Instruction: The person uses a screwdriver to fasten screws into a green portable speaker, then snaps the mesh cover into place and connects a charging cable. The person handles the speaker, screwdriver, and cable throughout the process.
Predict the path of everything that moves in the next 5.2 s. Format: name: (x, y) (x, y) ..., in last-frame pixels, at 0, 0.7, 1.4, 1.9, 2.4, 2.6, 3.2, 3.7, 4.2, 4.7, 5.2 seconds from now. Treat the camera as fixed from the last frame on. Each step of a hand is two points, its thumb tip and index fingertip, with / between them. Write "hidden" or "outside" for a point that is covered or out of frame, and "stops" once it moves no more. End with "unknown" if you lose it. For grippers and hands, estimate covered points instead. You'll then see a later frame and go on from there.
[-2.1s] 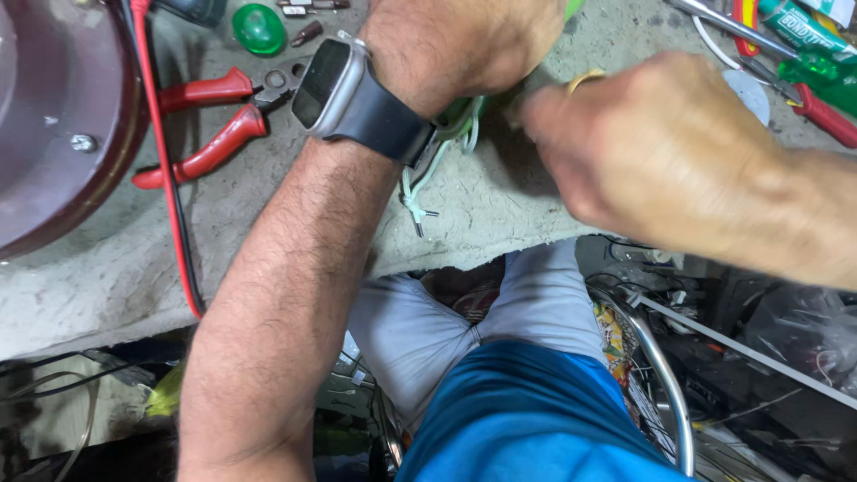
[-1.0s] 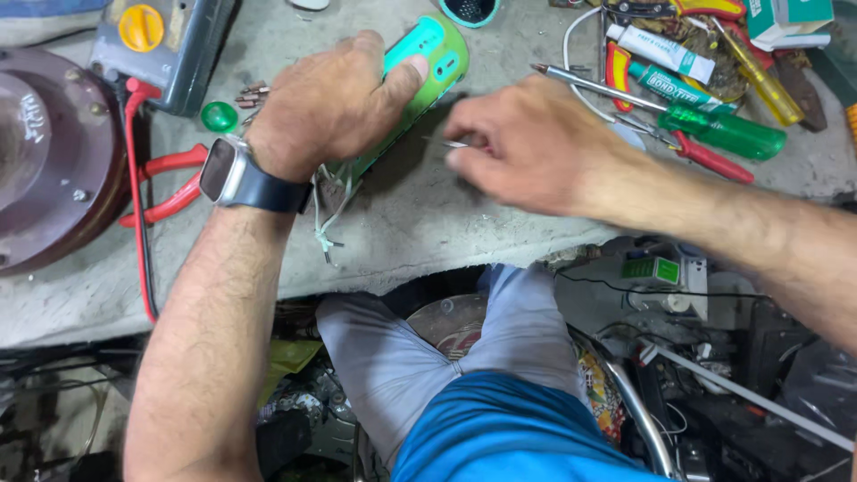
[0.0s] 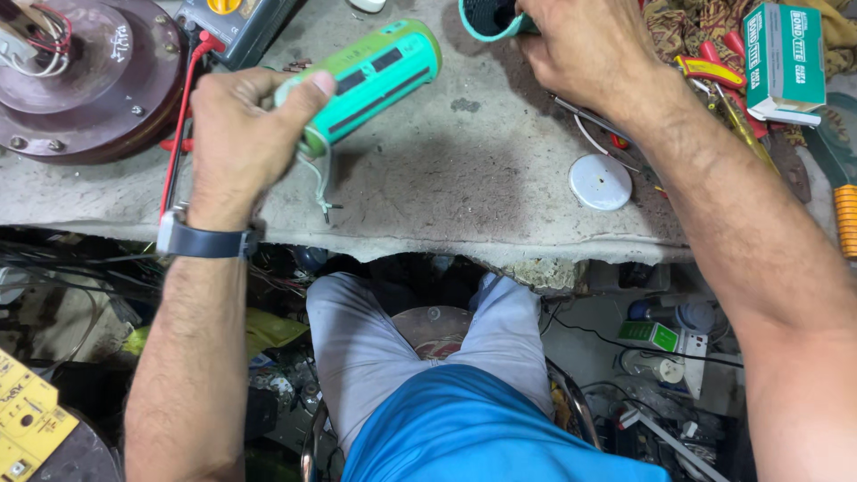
green portable speaker body: (362, 84) (355, 58) (389, 49) (395, 50) (392, 57) (393, 56) (390, 66) (386, 65) (381, 63) (386, 68) (391, 68)
teal mesh speaker cover: (498, 13) (452, 89) (469, 121) (455, 91) (450, 100) (454, 103) (461, 119) (465, 119) (457, 115) (472, 127) (472, 134)
left hand: (326, 85)/(308, 92) (289, 29)/(314, 71) (322, 23)/(348, 70) (323, 28)/(365, 59) (338, 48)/(360, 52) (346, 57)/(362, 60) (415, 169)/(367, 64) (417, 159)/(358, 53) (394, 125)/(362, 66) (402, 154)/(366, 65) (398, 169)/(369, 67)
right hand: (518, 43)/(517, 13) (512, 140)/outside (523, 109)/(496, 59) (508, 64)/(504, 28) (504, 61)/(496, 34) (509, 72)/(527, 29) (447, 205)/(525, 43) (454, 212)/(539, 40) (505, 128)/(517, 51) (519, 120)/(520, 86) (530, 106)/(521, 90)

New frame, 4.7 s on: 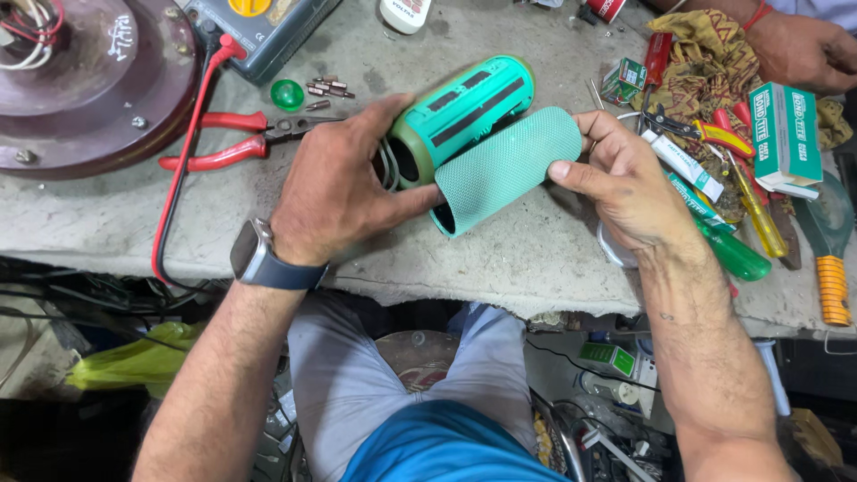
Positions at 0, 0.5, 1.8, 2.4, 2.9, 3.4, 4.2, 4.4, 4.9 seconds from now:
green portable speaker body: (458, 118) (459, 117) (488, 143) (465, 144) (452, 196) stops
teal mesh speaker cover: (506, 170) (507, 178) (623, 156) (661, 121) (607, 125) (573, 107) (499, 95) (492, 103) (504, 116)
left hand: (436, 193)/(410, 97) (429, 208)/(416, 101) (509, 233)/(425, 178) (442, 75)/(434, 65) (560, 126)/(573, 60) (503, 90)/(528, 30) (464, 109)/(479, 26) (477, 122)/(470, 36) (457, 150)/(454, 27)
right hand: (552, 168)/(552, 132) (564, 155)/(552, 135) (644, 232)/(649, 75) (828, 100)/(619, 74) (760, 79)/(585, 76) (653, 162)/(590, 64) (528, 170)/(539, 7) (527, 177)/(527, 14) (536, 198)/(536, 22)

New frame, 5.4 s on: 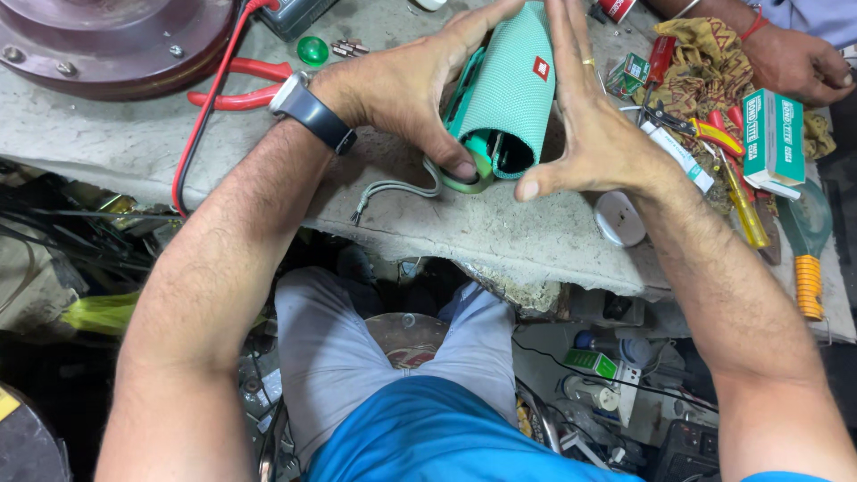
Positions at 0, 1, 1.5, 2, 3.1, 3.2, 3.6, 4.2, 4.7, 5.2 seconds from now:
green portable speaker body: (471, 110) (467, 109) (494, 108) (546, 142) (527, 213) (531, 216) (501, 242) (490, 245) (434, 386) (436, 422)
teal mesh speaker cover: (512, 88) (485, 107) (509, 111) (578, 140) (545, 209) (544, 216) (511, 246) (506, 237) (456, 393) (457, 439)
left hand: (473, 183)/outside (448, 175)/(504, 34) (503, 206)/(452, 88) (551, 246)/(481, 87) (521, 171)/(481, 90) (523, 172)/(496, 91) (482, 146)/(510, 145) (458, 155)/(479, 135) (437, 333)/(441, 309) (453, 374)/(453, 354)
right hand: (518, 194)/(565, 1) (482, 210)/(515, 50) (553, 177)/(594, 47) (588, 240)/(612, 83) (514, 318)/(575, 184) (505, 322)/(573, 182) (474, 352)/(556, 231) (525, 342)/(551, 221) (440, 435)/(475, 339) (460, 404)/(481, 375)

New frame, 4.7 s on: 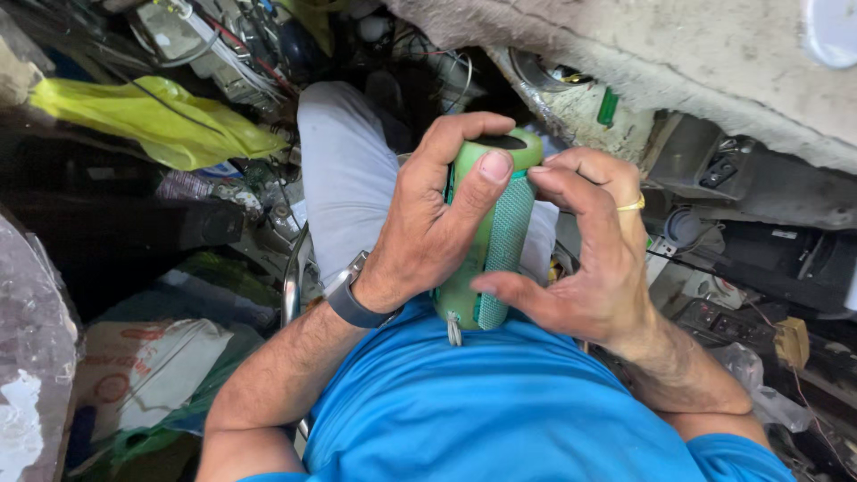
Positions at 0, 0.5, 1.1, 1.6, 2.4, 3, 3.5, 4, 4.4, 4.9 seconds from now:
green portable speaker body: (485, 228) (473, 272) (447, 221) (446, 231) (458, 239) (449, 239) (480, 248) (493, 262) (506, 257) (502, 259)
teal mesh speaker cover: (506, 241) (494, 290) (465, 223) (465, 231) (477, 240) (468, 236) (501, 261) (509, 277) (522, 275) (518, 266)
left hand: (497, 159)/(502, 130) (503, 219)/(505, 195) (442, 160)/(450, 157) (448, 169)/(457, 174) (450, 180)/(449, 164) (433, 197)/(431, 172) (472, 216)/(477, 174) (487, 224)/(487, 185) (503, 222)/(508, 186) (562, 290)/(518, 189)
right hand: (476, 284)/(547, 174) (502, 253)/(533, 225) (472, 327)/(499, 211) (485, 320)/(493, 172) (474, 304)/(453, 221) (473, 312)/(456, 217) (520, 220)/(476, 188) (518, 249)/(484, 201) (553, 222)/(498, 197) (527, 230)/(491, 187)

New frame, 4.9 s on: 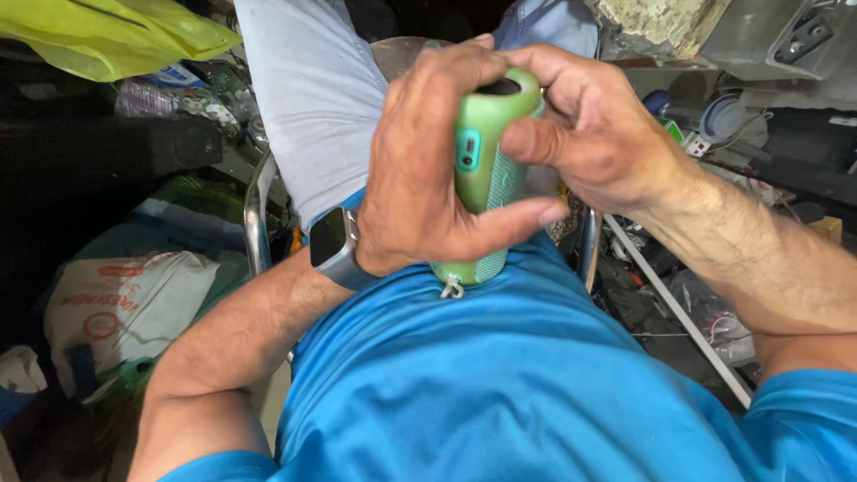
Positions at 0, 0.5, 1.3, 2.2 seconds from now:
green portable speaker body: (485, 177) (478, 166) (425, 133) (480, 142)
teal mesh speaker cover: (506, 185) (503, 180) (457, 151) (486, 169)
left hand: (563, 216)/(505, 70) (506, 141)/(478, 66) (451, 179)/(392, 42) (474, 181)/(490, 52)
right hand: (518, 133)/(475, 72) (488, 199)/(464, 149) (429, 199)/(447, 74) (553, 121)/(465, 80)

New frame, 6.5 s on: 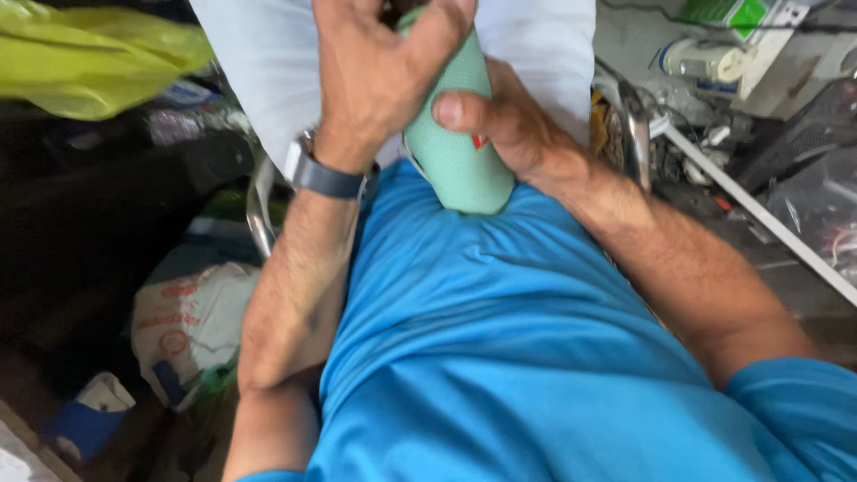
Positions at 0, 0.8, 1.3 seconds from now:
green portable speaker body: (453, 107) (474, 146) (475, 160)
teal mesh speaker cover: (458, 120) (502, 176) (503, 182)
right hand: (450, 109)/(419, 104) outside/(442, 55) (450, 27)/(433, 62)

